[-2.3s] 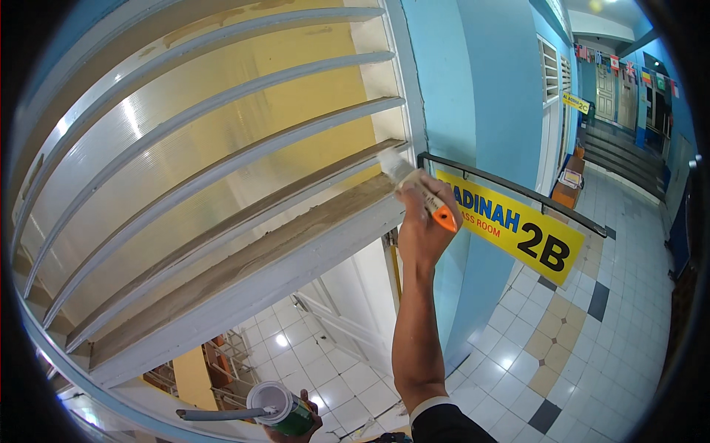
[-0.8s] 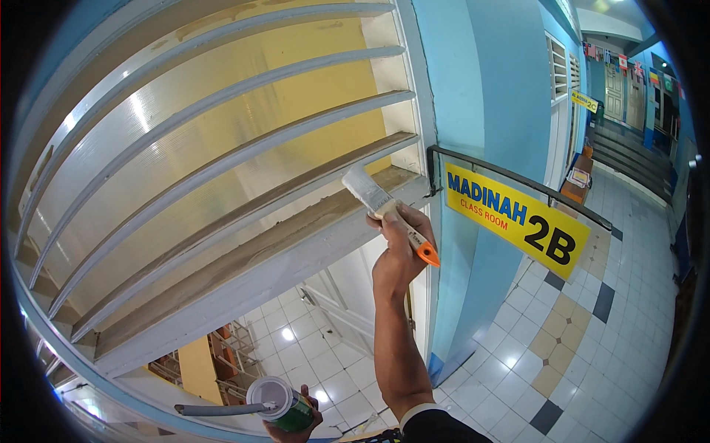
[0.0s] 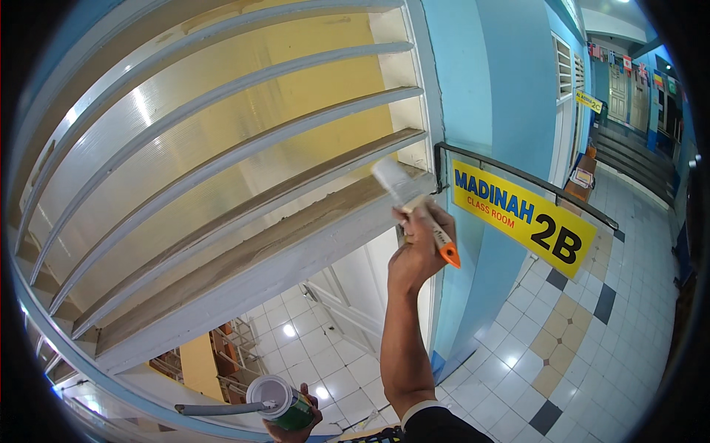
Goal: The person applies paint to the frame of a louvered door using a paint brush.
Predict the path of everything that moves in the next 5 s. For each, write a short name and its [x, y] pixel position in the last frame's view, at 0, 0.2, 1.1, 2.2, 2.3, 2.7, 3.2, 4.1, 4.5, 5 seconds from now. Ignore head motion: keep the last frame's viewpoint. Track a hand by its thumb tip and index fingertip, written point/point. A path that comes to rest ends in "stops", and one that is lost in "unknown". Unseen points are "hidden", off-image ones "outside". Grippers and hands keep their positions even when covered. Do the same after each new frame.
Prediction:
paint brush with orange-tipped handle: [415, 209] [417, 200] [355, 232] [313, 251] [302, 260] [306, 258] [306, 261] [276, 276] [287, 277] [272, 289]
green paint can with stirring stick: [278, 403] [277, 405] [265, 410] [259, 412] [258, 412] [258, 413] [253, 414] [246, 416] [243, 418] [236, 420]
left hand: [263, 402]/[299, 386] [262, 406]/[298, 386] [249, 410]/[287, 396] [243, 412]/[282, 396] [243, 411]/[280, 397] [244, 412]/[281, 397] [238, 413]/[275, 398] [233, 415]/[269, 403] [230, 417]/[265, 406] [221, 419]/[244, 408]
right hand: [419, 209]/[423, 199] [416, 200]/[421, 194] [354, 235]/[362, 223] [307, 255]/[320, 246] [298, 264]/[310, 256] [302, 263]/[313, 252] [304, 264]/[315, 255] [276, 277]/[284, 272] [281, 279]/[296, 271] [261, 294]/[270, 286]

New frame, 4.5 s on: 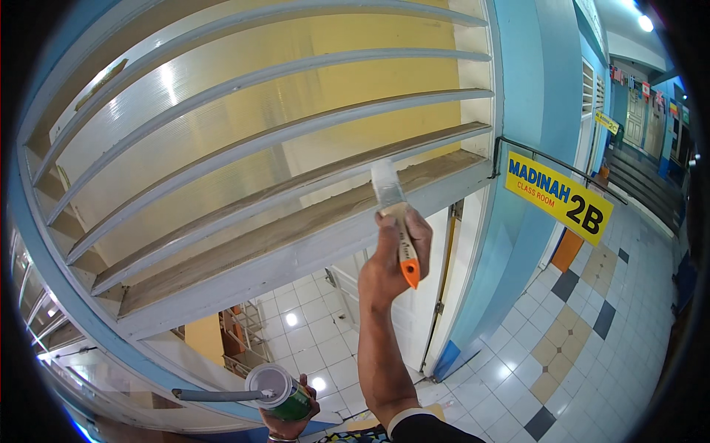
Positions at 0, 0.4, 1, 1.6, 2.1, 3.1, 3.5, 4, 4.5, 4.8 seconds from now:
paint brush with orange-tipped handle: [396, 221] [383, 231] [398, 223] [310, 216] [308, 218] [244, 251] [260, 238] [297, 228] [228, 257] [202, 267]
green paint can with stirring stick: [277, 392] [273, 394] [301, 391] [367, 368] [390, 356] [392, 352] [389, 351] [388, 354] [384, 356] [381, 356]
left hand: [263, 391]/[303, 378] [255, 393]/[284, 379] [273, 390]/[295, 376] [341, 375]/[356, 360] [367, 363]/[378, 347] [370, 360]/[379, 345] [367, 359]/[375, 344] [367, 361]/[375, 347] [362, 363]/[369, 346] [359, 365]/[367, 348]
right hand: [390, 223]/[406, 216] [371, 236]/[382, 228] [402, 228]/[420, 210] [329, 210]/[293, 230] [327, 207]/[292, 236] [268, 235]/[225, 273] [276, 223]/[245, 255] [303, 219]/[281, 230] [234, 242]/[211, 259] [204, 250]/[188, 268]

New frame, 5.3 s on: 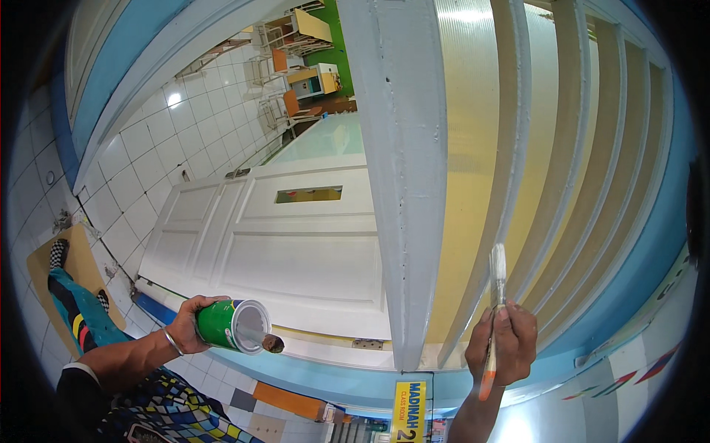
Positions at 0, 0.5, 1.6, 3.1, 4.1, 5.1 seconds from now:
paint brush with orange-tipped handle: [495, 317] [453, 368] [459, 359] [458, 370] [298, 376] [361, 401]
green paint can with stirring stick: [233, 326] [233, 326] [243, 341] [247, 342] [238, 361] [246, 352]
left hand: [210, 300]/[232, 303] [209, 300]/[232, 306] [224, 314]/[242, 324] [228, 314]/[247, 324] [231, 332]/[248, 348] [242, 332]/[254, 345]
right hand: [494, 315]/[500, 308] [451, 368]/[455, 366] [453, 358]/[461, 356] [455, 369]/[462, 368] [290, 383]/[297, 376] [359, 400]/[361, 397]

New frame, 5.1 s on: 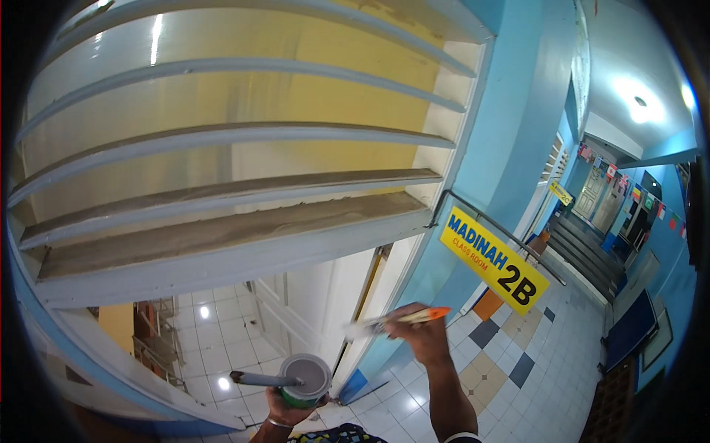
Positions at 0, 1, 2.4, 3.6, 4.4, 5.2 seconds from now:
paint brush with orange-tipped handle: [394, 322] [471, 164] [468, 164] [468, 160] [473, 159] [483, 171]
green paint can with stirring stick: [303, 381] [276, 381] [273, 384] [272, 385] [271, 386] [266, 388]
left hand: [277, 377]/[306, 369] [252, 380]/[282, 369] [246, 382]/[277, 371] [244, 384]/[275, 373] [245, 384]/[274, 373] [239, 385]/[269, 374]
right hand: [387, 326]/[392, 318] [461, 162]/[469, 166] [459, 154]/[466, 162] [464, 142]/[469, 154] [464, 144]/[475, 151] [481, 160]/[490, 161]

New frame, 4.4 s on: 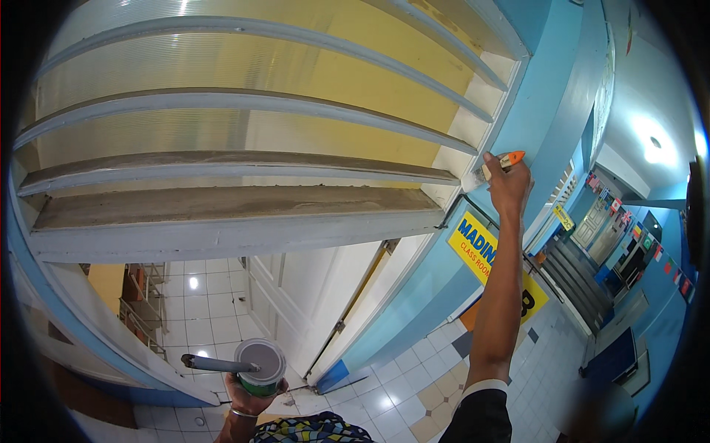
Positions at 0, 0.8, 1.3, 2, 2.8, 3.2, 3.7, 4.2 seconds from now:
paint brush with orange-tipped handle: [493, 169] [501, 182] [489, 178] [468, 177] [490, 175] [485, 170] [469, 165] [469, 169]
right hand: [486, 153]/[495, 162] [501, 172]/[508, 174] [484, 175]/[491, 176] [465, 172]/[471, 172] [488, 171]/[494, 171] [480, 166]/[486, 165] [464, 159]/[473, 157] [474, 160]/[477, 160]

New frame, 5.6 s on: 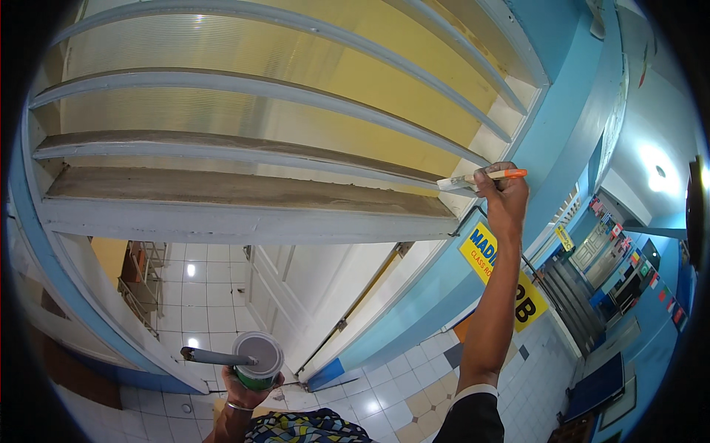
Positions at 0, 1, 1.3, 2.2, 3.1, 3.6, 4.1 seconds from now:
paint brush with orange-tipped handle: [480, 178] [494, 207] [491, 206] [466, 193] [409, 174] [461, 188] [486, 195]
green paint can with stirring stick: [257, 360] [224, 354] [218, 353] [211, 355] [196, 358] [202, 356] [213, 352]
left hand: [230, 358]/[260, 349] [198, 345]/[229, 341] [192, 344]/[224, 341] [186, 343]/[216, 340] [171, 344]/[204, 345] [176, 343]/[209, 343] [187, 343]/[221, 338]
right hand: [476, 173]/[485, 173] [497, 194]/[501, 204] [493, 193]/[496, 202] [466, 174]/[473, 187] [412, 146]/[423, 163] [467, 168]/[474, 181] [492, 177]/[495, 187]

